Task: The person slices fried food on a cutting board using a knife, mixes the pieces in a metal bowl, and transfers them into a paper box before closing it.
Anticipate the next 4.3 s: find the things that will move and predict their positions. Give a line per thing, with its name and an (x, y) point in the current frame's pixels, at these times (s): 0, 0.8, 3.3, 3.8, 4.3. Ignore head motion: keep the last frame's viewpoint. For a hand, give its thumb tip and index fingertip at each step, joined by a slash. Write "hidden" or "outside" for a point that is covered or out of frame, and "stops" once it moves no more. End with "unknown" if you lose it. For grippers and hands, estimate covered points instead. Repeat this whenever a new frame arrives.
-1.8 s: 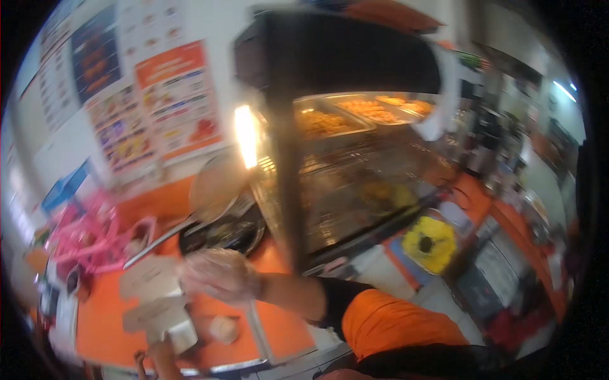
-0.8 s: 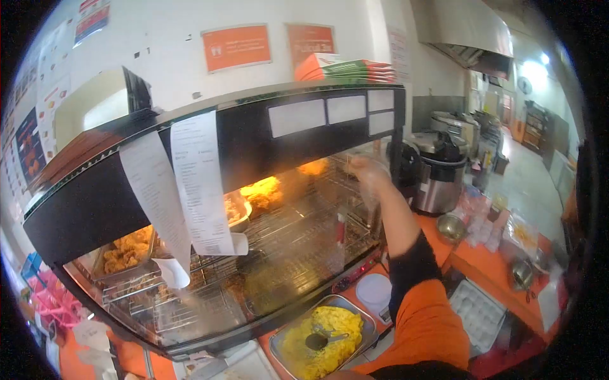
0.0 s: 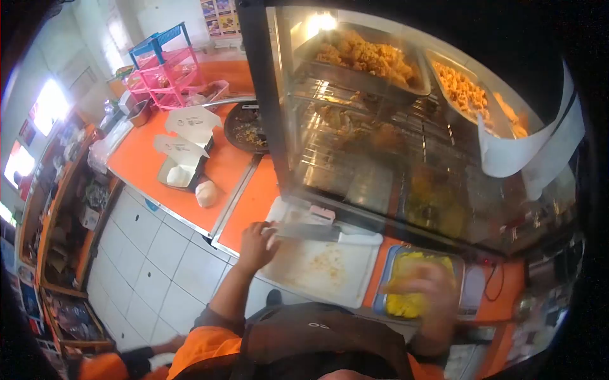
large knife with white handle: (324, 234) (295, 253) (310, 232) stops
fried cutlet: (400, 286) (186, 174) stops
left hand: (280, 248)/(277, 233) (275, 212)/(263, 186) unknown
right hand: (407, 287)/(407, 276) (306, 267)/(317, 267) unknown

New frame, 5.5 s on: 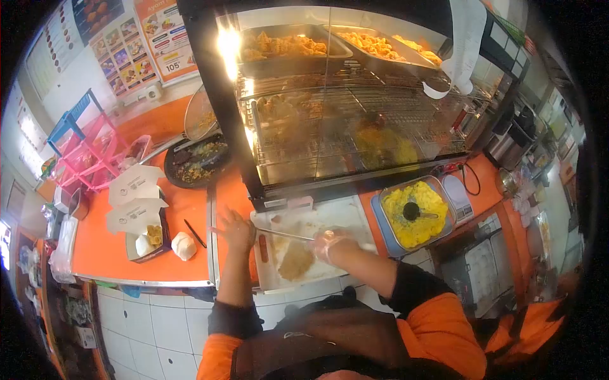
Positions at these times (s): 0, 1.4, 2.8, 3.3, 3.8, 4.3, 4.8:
large knife with white handle: (290, 236) (290, 267) hidden hidden (286, 224) stops
small black scoop: (412, 211) (412, 211) (412, 211) (412, 211) (412, 211) (422, 200) (399, 216)
fried cutlet: (296, 260) (296, 260) (187, 185) (151, 205) stops
left hand: (249, 218)/(231, 208) (248, 237)/(233, 224) (205, 322)/(202, 319) (199, 327)/(193, 323) (241, 255)/(238, 246) (395, 252)/(401, 244) (390, 254)/(395, 241)
right hand: (316, 247)/(320, 248) (308, 278)/(310, 273) (170, 199)/(166, 182) (149, 192)/(143, 191) (421, 209)/(418, 194) (419, 209)/(425, 201) (395, 224)/(399, 223)

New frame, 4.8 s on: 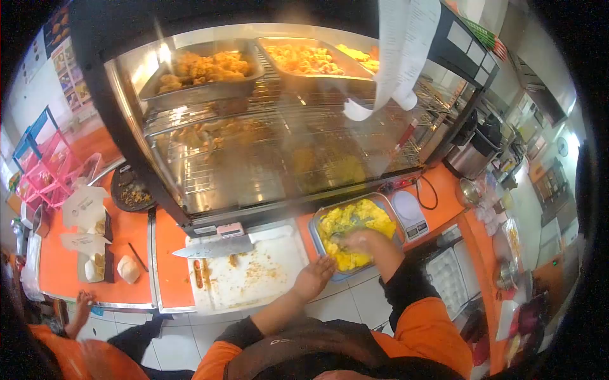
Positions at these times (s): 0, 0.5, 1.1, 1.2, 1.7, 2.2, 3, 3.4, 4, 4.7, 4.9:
small black scoop: (339, 238) (338, 240) (192, 231) (139, 237) (80, 241) (344, 214) (361, 217) (215, 245) (76, 202) (358, 223) (363, 231)
left hand: (328, 279)/(333, 266) (325, 279)/(332, 263) (151, 330)/(142, 324) (139, 343)/(130, 338) (127, 365)/(118, 360) (247, 306)/(253, 299) (315, 276)/(315, 263) (186, 329)/(177, 323) (122, 363)/(115, 358) unknown
right hand: (331, 249)/(338, 246) (328, 249)/(339, 235) (185, 235)/(185, 242) (132, 247)/(133, 251) (73, 256)/(78, 256) (330, 224)/(342, 207) (359, 217)/(363, 218) (218, 239)/(211, 252) (67, 207)/(69, 213) (355, 238)/(367, 223) (384, 246)/(387, 236)

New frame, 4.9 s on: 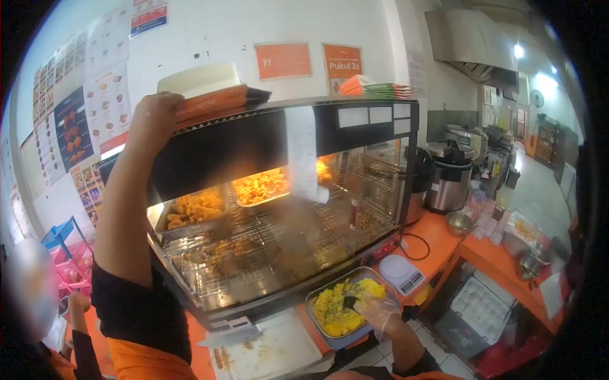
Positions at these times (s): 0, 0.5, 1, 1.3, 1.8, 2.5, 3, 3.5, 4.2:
paper takeaway box: (198, 81) (198, 81) (198, 81) (198, 81) (195, 86) (203, 81) (245, 368) outside outside
wrapped rice ball: (158, 357) (158, 357) (158, 357) (158, 357) (158, 357) (158, 357) (158, 357) (158, 357) (142, 362)
left hand: (171, 104)/(175, 97) (208, 116)/(193, 109) (207, 114)/(199, 109) (206, 119)/(196, 114) (200, 114)/(194, 113) (160, 100)/(155, 94) outside outside outside
right hand: (361, 307)/(365, 300) (392, 330)/(390, 325) (380, 329)/(382, 322) (375, 329)/(376, 323) (377, 329)/(375, 322) (360, 321)/(356, 316) (252, 342)/(240, 333) (165, 379)/(156, 374) (135, 365)/(131, 367)

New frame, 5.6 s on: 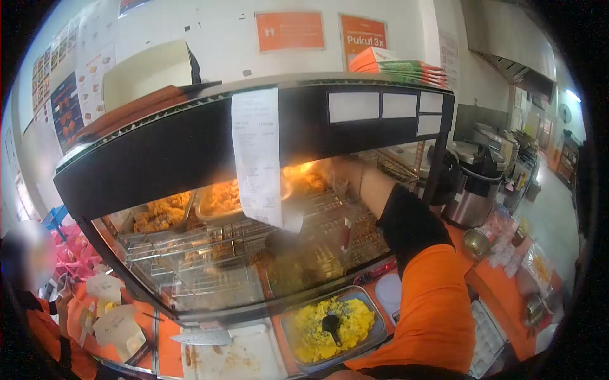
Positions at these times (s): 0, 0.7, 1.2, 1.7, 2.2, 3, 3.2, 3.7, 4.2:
large knife with white handle: (215, 336) (215, 336) (209, 337) (208, 355) (209, 363) (204, 370) (196, 363) (209, 338) (212, 342)
fried cutlet: hidden (339, 287) (197, 360) (179, 362) stops
left hand: outside/(126, 379) (154, 366)/(150, 363) (210, 376)/(202, 364) (178, 327)/(167, 320) (171, 330)/(157, 323) (176, 346)/(163, 337) (163, 339)/(152, 330) (168, 359)/(159, 345) (148, 375)/(143, 368)
right hand: (329, 171)/(331, 169) (348, 286)/(351, 271) (231, 340)/(226, 330) (229, 366)/(236, 364) (220, 370)/(231, 371) outside (209, 376)/(216, 375) (215, 353)/(229, 346) (192, 369)/(185, 358)

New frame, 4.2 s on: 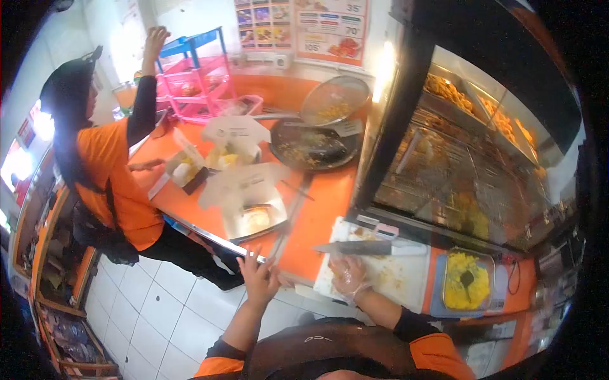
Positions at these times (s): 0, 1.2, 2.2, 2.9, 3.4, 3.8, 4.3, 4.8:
small black scoop: (467, 279) (467, 281) (434, 249) hidden hidden (474, 273) stops
fried cutlet: (343, 269) (278, 211) (278, 211) hidden hidden hidden hidden hidden
left hand: (273, 271)/(273, 260) (442, 306)/(448, 301) (337, 298)/(339, 288) (208, 333)/(202, 327) unknown
right hand: (335, 275)/(334, 259) (468, 285)/(471, 281) (432, 248)/(430, 246) (258, 229)/(261, 228) unknown

